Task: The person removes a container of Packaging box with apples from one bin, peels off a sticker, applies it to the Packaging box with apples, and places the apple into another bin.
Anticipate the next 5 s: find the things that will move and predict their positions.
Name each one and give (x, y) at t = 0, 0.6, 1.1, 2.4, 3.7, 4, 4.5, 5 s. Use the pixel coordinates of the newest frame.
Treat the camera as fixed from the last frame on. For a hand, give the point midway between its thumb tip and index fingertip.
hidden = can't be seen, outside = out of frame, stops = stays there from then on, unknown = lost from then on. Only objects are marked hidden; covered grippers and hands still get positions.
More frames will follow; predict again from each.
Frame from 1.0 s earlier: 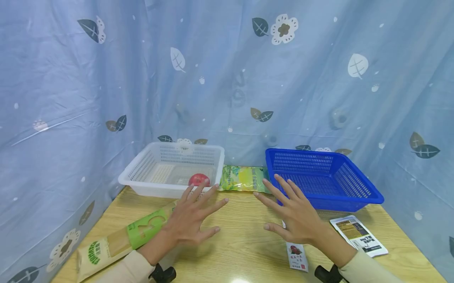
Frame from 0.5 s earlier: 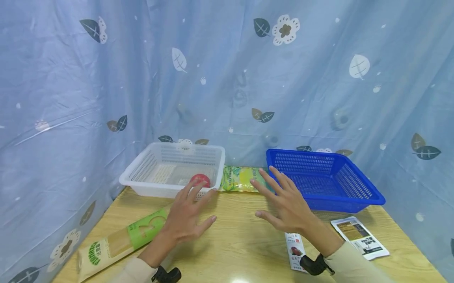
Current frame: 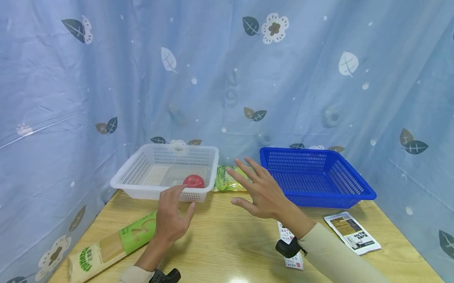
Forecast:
clear plastic box with a red apple: (187, 178) (187, 178) (187, 178) (184, 178) (176, 175) (177, 172) (185, 162) (190, 159)
left hand: (190, 195) (163, 192) (150, 190) stops
right hand: (231, 185) (211, 172) (201, 161) (197, 159) (189, 164) (190, 161) (198, 151) (207, 148)

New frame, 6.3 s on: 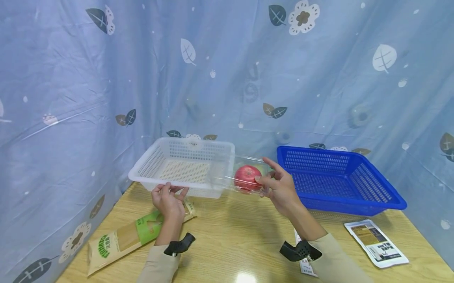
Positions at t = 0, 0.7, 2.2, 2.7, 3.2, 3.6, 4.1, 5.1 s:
clear plastic box with a red apple: (238, 175) (253, 186) (257, 212) (254, 215) stops
left hand: (166, 185) (165, 185) (166, 185) (165, 185) (168, 185) (184, 187) (217, 194) (231, 201)
right hand: (262, 168) (276, 180) (280, 205) (276, 208) (276, 207) (281, 206) (293, 213) (303, 231)

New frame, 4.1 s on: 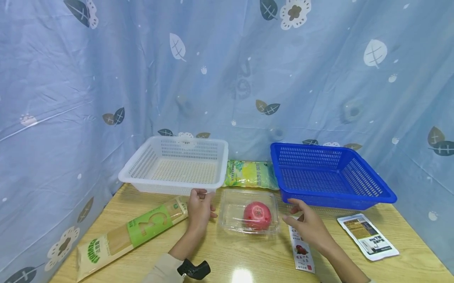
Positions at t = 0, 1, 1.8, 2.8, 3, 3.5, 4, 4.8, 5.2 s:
white sticker with red fruit picture: hidden (296, 227) (297, 227) (299, 229) (299, 227) (302, 220) (292, 210) (269, 204) (260, 205)
left hand: (210, 193) (225, 200) stops
right hand: (287, 210) (297, 228) (298, 230) (301, 230) (300, 228) (301, 221) (290, 211) (269, 204) (259, 204)

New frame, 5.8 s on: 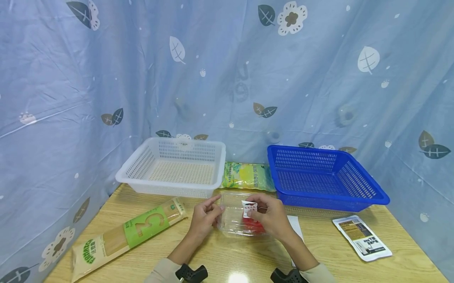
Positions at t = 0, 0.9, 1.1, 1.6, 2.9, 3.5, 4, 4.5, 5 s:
right hand: (249, 210) (245, 212) (245, 212) (246, 210) (244, 214) (248, 209) (250, 197) (250, 205) (258, 200)

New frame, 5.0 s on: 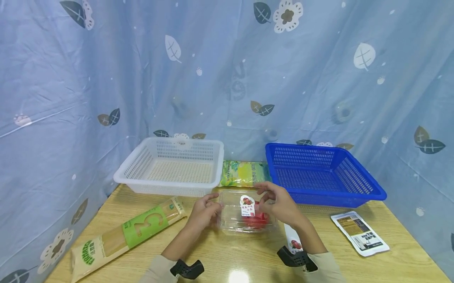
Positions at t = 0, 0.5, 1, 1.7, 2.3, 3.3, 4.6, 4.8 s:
clear plastic box with a red apple: (247, 212) (247, 212) (247, 213) (247, 214) (250, 216) (261, 181) (294, 164) (296, 163)
white sticker with red fruit picture: (248, 206) (248, 206) (247, 206) (248, 207) (251, 210) (260, 174) (293, 158) (296, 157)
left hand: (221, 201) (224, 210) (224, 211) (224, 213) (225, 212) (231, 180) (272, 164) (275, 162)
right hand: (257, 198) (302, 172) (351, 184) (359, 195) stops

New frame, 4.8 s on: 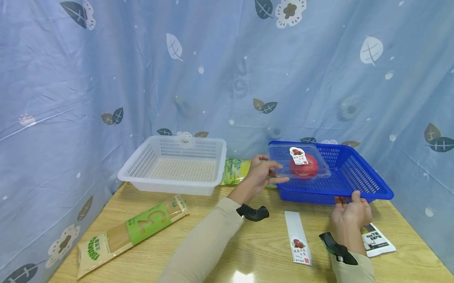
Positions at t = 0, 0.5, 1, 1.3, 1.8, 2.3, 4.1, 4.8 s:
clear plastic box with a red apple: (299, 162) (302, 163) (303, 166) (302, 168) (304, 170) (302, 173) (306, 180) (306, 180)
white sticker with red fruit picture: (299, 156) (303, 157) (307, 161) (308, 164) (309, 165) (308, 169) (305, 175) (305, 175)
left hand: (277, 161) (285, 158) (291, 158) (294, 160) (295, 163) (300, 169) (280, 167) (271, 173)
right hand: (364, 196) (365, 195) (364, 195) (364, 195) (364, 195) (364, 194) (365, 195) (373, 192)

